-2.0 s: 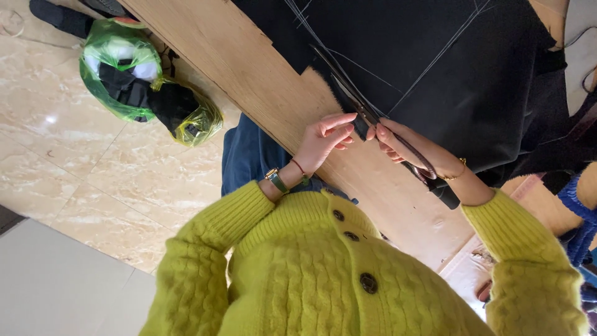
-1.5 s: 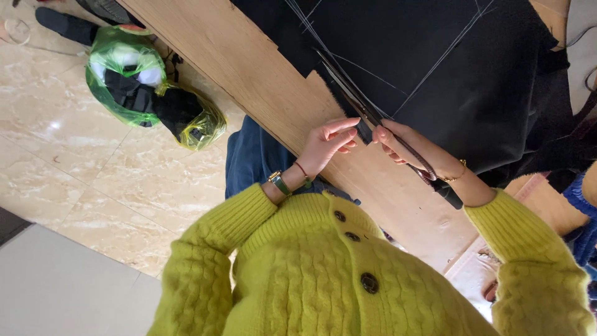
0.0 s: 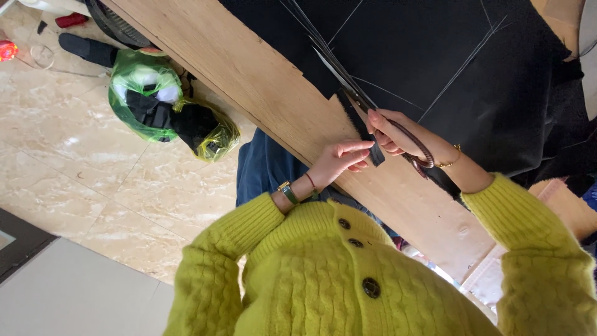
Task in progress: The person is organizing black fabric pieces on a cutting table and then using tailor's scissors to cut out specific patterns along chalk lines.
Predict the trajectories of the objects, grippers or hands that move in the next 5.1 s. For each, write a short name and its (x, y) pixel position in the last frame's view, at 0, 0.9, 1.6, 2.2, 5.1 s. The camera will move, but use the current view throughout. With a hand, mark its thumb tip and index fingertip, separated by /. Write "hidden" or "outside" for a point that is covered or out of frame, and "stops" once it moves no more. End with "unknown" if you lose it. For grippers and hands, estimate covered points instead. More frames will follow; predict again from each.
tailor's scissors: (368, 109) (349, 85) (337, 71) (446, 135) (372, 152)
looped black fabric scrap: (354, 117) (345, 108) (348, 113) (267, 46) (271, 7)
left hand: (366, 154)/(372, 143) (368, 157)/(374, 145) (367, 157)/(372, 145) (261, 67)/(256, 43) unknown
right hand: (369, 111)/(378, 132) (350, 87)/(358, 112) (338, 80)/(346, 102) (459, 151)/(421, 159) (374, 170)/(352, 152)

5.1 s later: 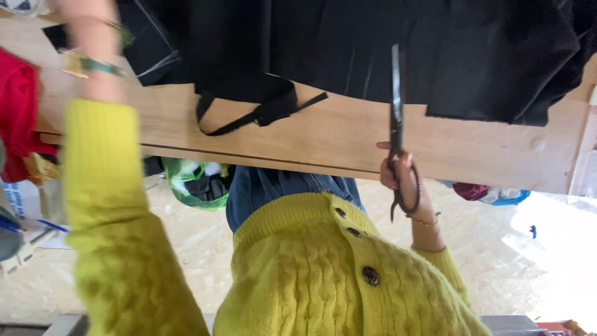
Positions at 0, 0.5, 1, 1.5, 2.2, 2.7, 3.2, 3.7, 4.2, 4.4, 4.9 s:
tailor's scissors: (397, 138) (354, 152) (357, 151) (358, 142) (288, 154) (269, 155) (261, 156) (262, 143) (251, 118) (248, 110) (256, 114)
black fabric piece with chalk hatch mark: hidden (165, 26) (177, 34) (165, 53) (140, 26) (162, 24) (146, 23) (146, 23) (146, 23) (146, 23) (142, 17)
looped black fabric scrap: (261, 103) (261, 103) (261, 103) (243, 93) (221, 84) (221, 84) (222, 106) (219, 102) (216, 92) (217, 91) (215, 66)
right hand: (407, 153)/(380, 146) (359, 167)/(341, 156) (364, 171)/(344, 159) (373, 157)/(347, 154) (296, 170)/(279, 156) (269, 177)/(258, 184) (256, 189)/(266, 165) (271, 160)/(256, 144) (248, 133)/(247, 117) (243, 125)/(243, 113) (251, 124)/(245, 138)

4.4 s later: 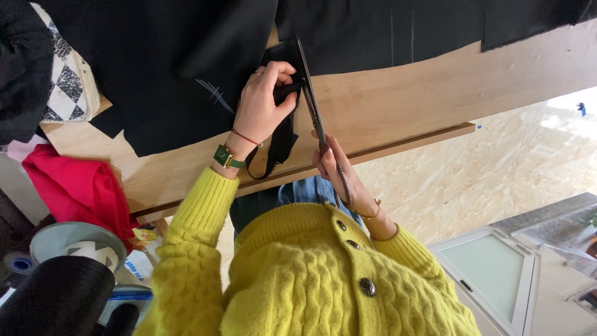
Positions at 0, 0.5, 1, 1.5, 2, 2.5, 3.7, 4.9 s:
tailor's scissors: (320, 133) (321, 129) (318, 118) (316, 114) (315, 110) (312, 95) (303, 52) (291, 16)
black fabric piece with chalk hatch mark: (173, 75) (168, 74) (157, 70) (164, 69) (140, 55) (155, 51) (144, 11) (144, 11)
looped black fabric scrap: (283, 126) (277, 104) stops
left hand: (292, 94)/(292, 74) (283, 43)/(282, 26) outside (164, 11)/outside outside (284, 17)/(272, 30) (281, 25)/(273, 32) (280, 30)/(272, 35)
right hand: (328, 152)/(310, 134) (324, 143)/(316, 155) (324, 130)/(306, 136) (320, 125)/(312, 141) (321, 121)/(305, 132) (318, 110)/(311, 128) (309, 58)/(295, 80) (297, 16)/(285, 50)

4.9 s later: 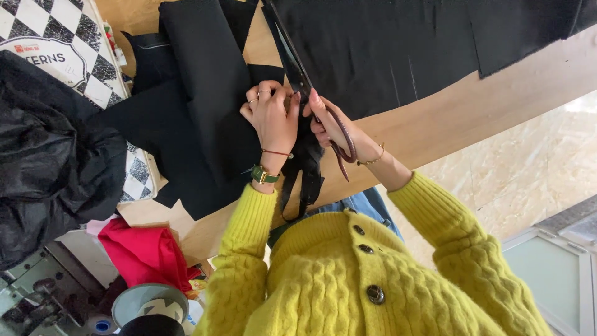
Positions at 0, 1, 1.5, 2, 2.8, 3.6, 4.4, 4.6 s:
tailor's scissors: (307, 90) (424, 135) (482, 83) (530, 65) (564, 17) outside outside outside
looped black fabric scrap: (303, 159) (303, 159) (296, 156) (297, 172) stops
short narrow black fabric strip: hidden (258, 84) (291, 74) stops
left hand: (297, 96)/(291, 100) (237, 111)/(233, 114) (356, 121)/(336, 98) (357, 98)/(318, 96) (468, 44)/(472, 10) (468, 47)/(481, 10) stops
right hand: (313, 90)/(305, 115) (434, 140)/(408, 148) (504, 89)/(463, 104) (561, 67)/(512, 88) outside/(556, 49) outside outside outside

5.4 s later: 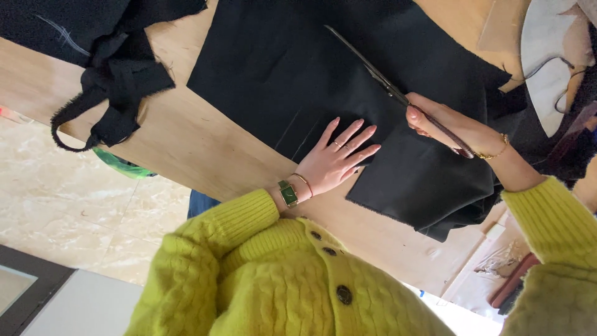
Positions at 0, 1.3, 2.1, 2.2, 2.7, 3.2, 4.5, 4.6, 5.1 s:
tailor's scissors: (394, 91) (351, 45) (328, 21) (330, 21) (325, 17) (385, 54) (413, 164) (386, 177) (257, 229)
large black fabric remnant: (443, 159) (443, 159) (443, 159) (443, 159) (443, 159) (438, 135) (466, 161) (416, 212) (416, 212)
left hand: (357, 168)/(381, 144) (358, 166)/(379, 141) (357, 164)/(378, 141) (357, 164)/(377, 141) (358, 167)/(377, 142) (360, 168)/(377, 143) (321, 204)/(332, 258) (303, 224)/(314, 282) (184, 325)/(216, 328)
right hand: (407, 109)/(421, 124) (358, 61)/(362, 79) (333, 33)/(349, 55) (334, 37)/(350, 57) (318, 30)/(351, 46) (374, 67)/(391, 82) (401, 190)/(400, 178) (377, 209)/(377, 189) (256, 253)/(253, 224)

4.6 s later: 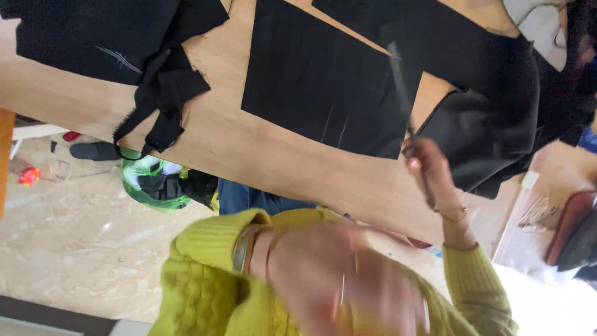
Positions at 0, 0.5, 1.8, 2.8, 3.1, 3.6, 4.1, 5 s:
tailor's scissors: (411, 131) (304, 197) (300, 204) (297, 190) (291, 182) (294, 183) (296, 180) (300, 181)
left hand: (351, 164)/(375, 202) (274, 241)/(300, 249) (256, 135)/(261, 107) (245, 125)/(250, 108) (258, 136)/(266, 131) (272, 123)/(276, 125) (276, 123)/(276, 128) (279, 125)/(279, 128)
right hand: (410, 160)/(405, 147) (309, 215)/(299, 197) (319, 227)/(288, 216) (316, 206)/(288, 192) (308, 200)/(281, 190) (305, 192)/(285, 184) (303, 188)/(285, 187) (308, 188)/(289, 192)

